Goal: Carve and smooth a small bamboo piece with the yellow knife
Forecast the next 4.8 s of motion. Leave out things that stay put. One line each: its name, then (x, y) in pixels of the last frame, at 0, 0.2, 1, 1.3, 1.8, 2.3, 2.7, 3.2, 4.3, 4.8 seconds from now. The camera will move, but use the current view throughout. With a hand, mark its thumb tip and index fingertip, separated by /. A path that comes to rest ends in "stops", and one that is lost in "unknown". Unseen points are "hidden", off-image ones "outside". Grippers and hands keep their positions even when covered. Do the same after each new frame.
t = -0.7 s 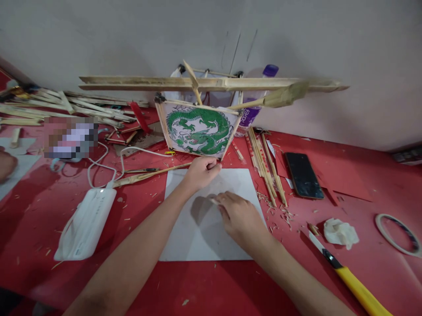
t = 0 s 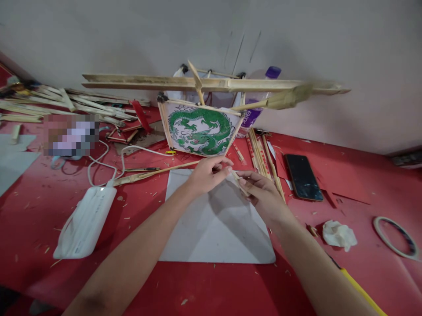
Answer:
small thin bamboo piece: (239, 183) (242, 181) (241, 181) (240, 183) (241, 185) (241, 184) (233, 180) (233, 194) hidden (235, 192)
left hand: (231, 169)/(232, 169) (238, 170)/(236, 174) (236, 170)/(233, 172) (235, 171)/(231, 174) (234, 172)/(231, 172) (233, 171)/(231, 171) (231, 168)/(226, 172) (229, 165)/(221, 169) stops
right hand: (239, 179)/(236, 175) (242, 179)/(238, 174) (240, 177)/(239, 182) (239, 178)/(236, 186) (239, 178)/(235, 186) (239, 178)/(237, 187) (235, 182)/(232, 186) (230, 191)/(223, 186) (226, 198)/(222, 195) (231, 193)/(227, 187)

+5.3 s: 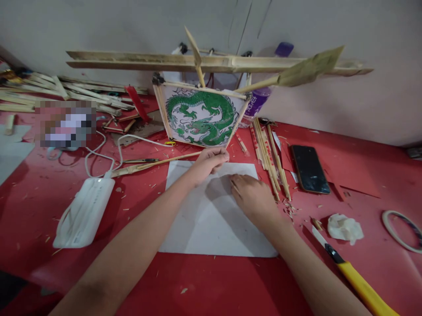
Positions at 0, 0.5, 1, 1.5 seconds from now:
small thin bamboo piece: (239, 178) (242, 171) (241, 166) (241, 167)
left hand: (231, 155)/(224, 161) (232, 157)/(225, 162) (238, 162)/(233, 166) (237, 162)/(235, 163)
right hand: (234, 185)/(228, 182) (237, 175)/(232, 171) (240, 170)/(237, 165) (246, 165)/(244, 167)

